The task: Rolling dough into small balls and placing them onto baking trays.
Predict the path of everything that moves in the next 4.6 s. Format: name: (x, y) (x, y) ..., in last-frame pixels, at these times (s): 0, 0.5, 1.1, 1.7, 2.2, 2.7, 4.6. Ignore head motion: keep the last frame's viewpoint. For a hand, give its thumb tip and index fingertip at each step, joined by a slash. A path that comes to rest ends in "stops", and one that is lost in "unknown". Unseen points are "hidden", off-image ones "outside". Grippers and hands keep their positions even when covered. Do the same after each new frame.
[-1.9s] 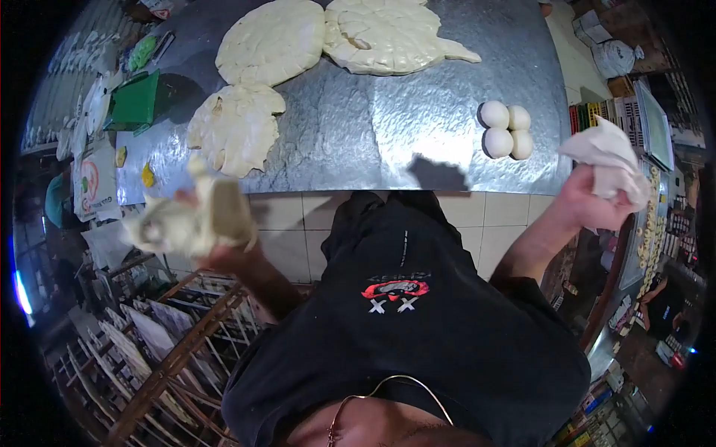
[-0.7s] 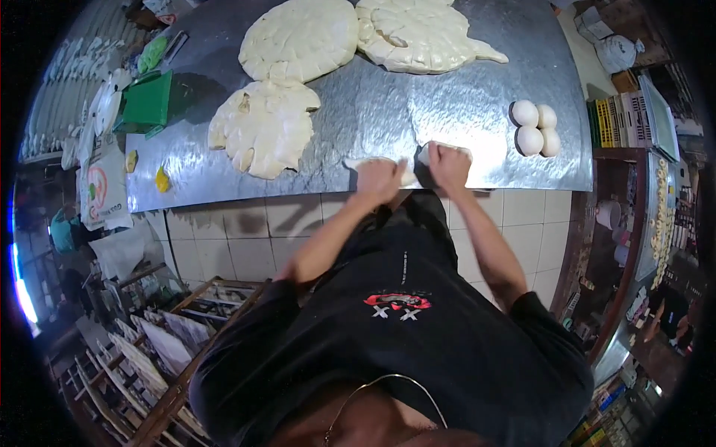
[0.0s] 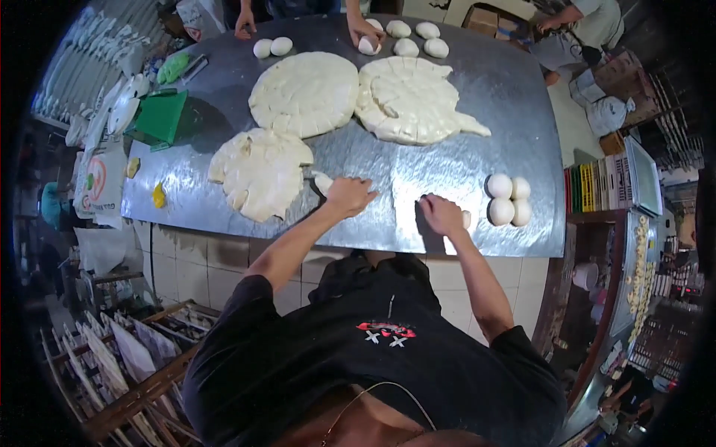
dough piece: (328, 186) (369, 187) (332, 196) (338, 190) (352, 198) (329, 206) (383, 239)
dough piece: (460, 218) (432, 192) (430, 210) (437, 204) (411, 196) hidden (415, 230)
left hand: (377, 195)/(366, 187) (384, 181)/(375, 179) (350, 187)/(340, 182) (361, 151)/(355, 148) (360, 199)/(357, 198) (364, 210)/(357, 203) (394, 239)/(383, 224)
right hand: (420, 201)/(428, 202) (438, 176)/(440, 179) (436, 189)/(440, 195) (452, 153)/(452, 161) (407, 175)/(415, 180) (423, 192)/(424, 197) (413, 236)/(423, 214)

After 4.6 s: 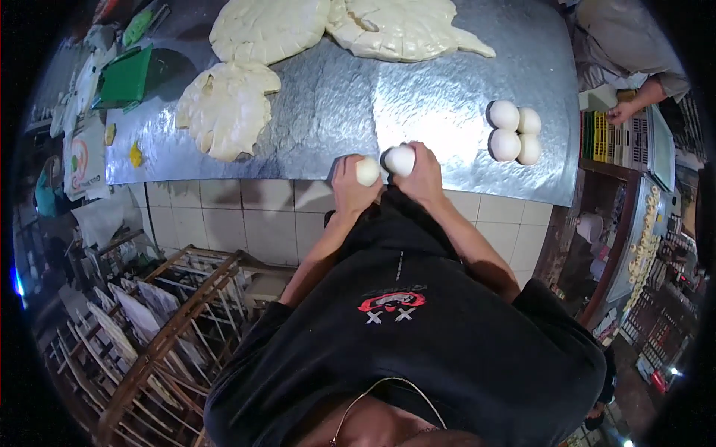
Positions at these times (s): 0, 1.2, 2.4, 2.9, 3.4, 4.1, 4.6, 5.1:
dough piece: (366, 171) (480, 128) stops
dough piece: (399, 161) (475, 98) stops
dough piece: hidden hidden (187, 299) (337, 120) (346, 114) (322, 108) (340, 114) (364, 163)
dough piece: hidden hidden (520, 117) (416, 138) (418, 127) (421, 119) (404, 115) (386, 136)
left hand: (374, 172)/(361, 156) (241, 146)/(219, 152) (177, 275)/(162, 272) (352, 116)/(329, 98) (344, 95)/(337, 106) (339, 119)/(325, 108) (356, 68)/(345, 67) (373, 169)/(362, 159)
right hand: (397, 169)/(408, 144) (250, 144)/(261, 116) (513, 146)/(551, 120) (401, 142)/(404, 131) (427, 109)/(429, 125) (413, 111)/(418, 113) (402, 61)/(408, 66) (375, 120)/(386, 124)

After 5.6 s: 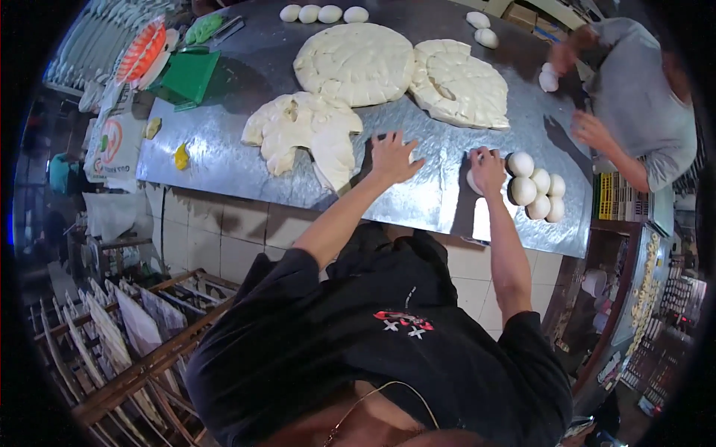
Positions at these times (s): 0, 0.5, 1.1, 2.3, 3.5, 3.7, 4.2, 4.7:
dough piece: (411, 188) (399, 163) hidden (425, 154) (439, 195) (488, 154) (495, 155) hidden
dough piece: (478, 180) (465, 178) hidden (466, 136) (443, 218) (486, 178) (494, 181) hidden
left hand: (422, 159)/(414, 139) (401, 123)/(397, 127) (416, 181)/(407, 175) (441, 158)/(435, 142) (451, 208)/(448, 177) (495, 152)/(485, 99) (487, 174)/(480, 155) (492, 177)/(483, 135)
right hand: (475, 151)/(479, 153) (484, 140)/(482, 146) (458, 184)/(461, 191) (456, 130)/(474, 130) (435, 216)/(453, 180) (482, 170)/(511, 150) (557, 196)/(566, 190) (511, 194)/(502, 151)

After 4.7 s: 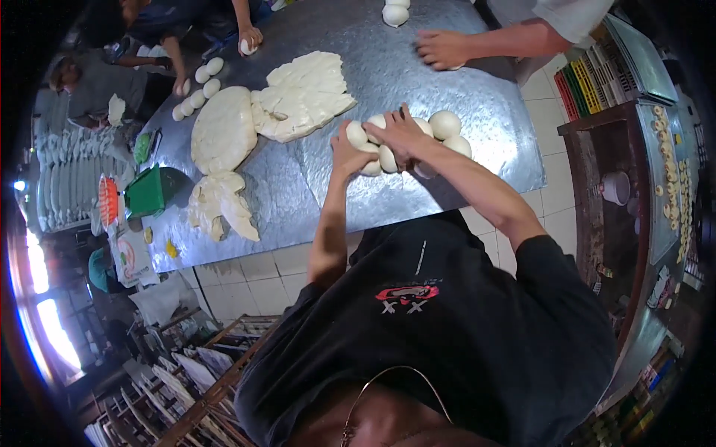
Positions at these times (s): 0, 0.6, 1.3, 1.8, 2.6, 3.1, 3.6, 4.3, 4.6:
cluster of dough balls: (407, 144) (398, 158) (411, 157) (444, 182) (607, 184) (628, 95) (590, 1) hidden hidden
left hand: (375, 153)/(347, 119) (358, 170)/(333, 145) (368, 164)/(381, 154) (383, 176)/(410, 170) (609, 155)/(609, 155) (616, 59)/(624, 66) outside unknown
right hand: (404, 159)/(367, 124) (429, 155)/(426, 112) (430, 146)/(436, 119) (485, 178)/(466, 171) (618, 214)/(612, 198) (638, 121)/(631, 113) (612, 14)/(601, 4) unknown

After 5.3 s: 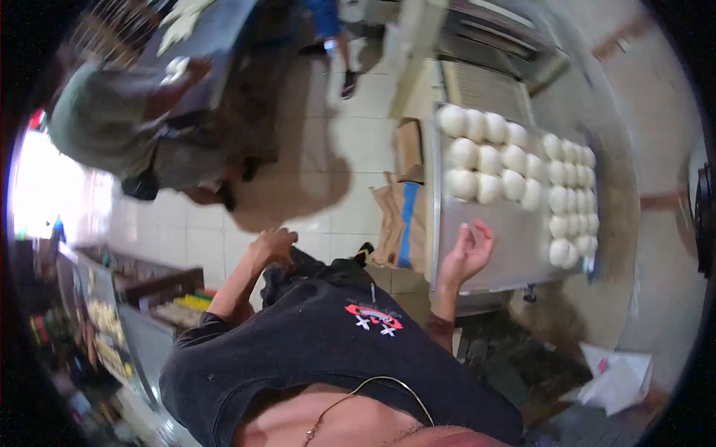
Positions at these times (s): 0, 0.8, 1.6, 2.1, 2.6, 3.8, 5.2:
left hand: (291, 266)/(293, 244) (203, 333)/(208, 330) (147, 287)/(148, 285) (118, 249)/(118, 245) (94, 174)/(95, 174) (123, 63)/(126, 64) (189, 14)/(203, 2)
right hand: (468, 224)/(478, 223) (147, 234)/(146, 229) (92, 213)/(93, 210) (91, 186)/(93, 184) (90, 124)/(92, 123) (159, 31)/(163, 29) (186, 17)/(190, 11)

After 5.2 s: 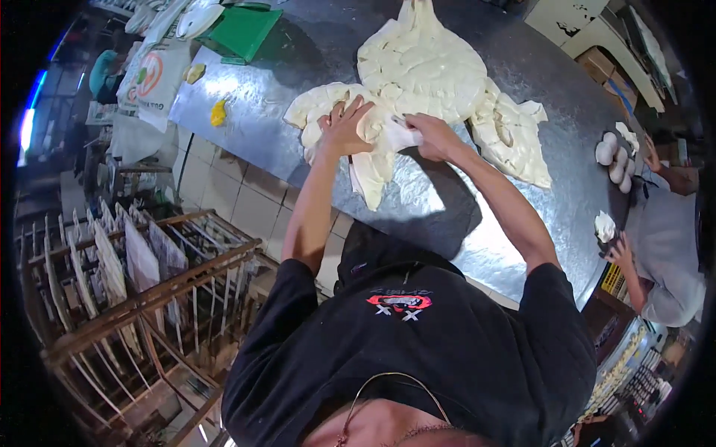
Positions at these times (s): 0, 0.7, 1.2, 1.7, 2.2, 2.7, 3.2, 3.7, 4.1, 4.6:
dough piece: (403, 134) (482, 228) stops
dough piece: hidden hidden (369, 164) (381, 167) (364, 197) (319, 286) (415, 192) (425, 180) (413, 225) (396, 177)
dough piece: hidden hidden hidden hidden hidden (391, 141) (552, 262) (529, 242) (497, 258) (539, 252)
left hand: (368, 148)/(370, 103) (352, 176)/(344, 152) (356, 151)/(366, 138) (365, 145)/(352, 141) (353, 202)/(352, 193) (286, 292)/(284, 257) (418, 177)/(410, 151) (450, 155)/(441, 145) (433, 216)/(417, 220) (426, 189)/(414, 170)
right hand: (422, 140)/(410, 127) (455, 248)/(485, 225) (363, 181)/(381, 159) (377, 157)/(382, 128) (388, 149)/(394, 138) (393, 157)/(396, 138) (530, 267)/(552, 265) (546, 222)/(545, 221) (499, 254)/(497, 261) (542, 243)/(543, 243)

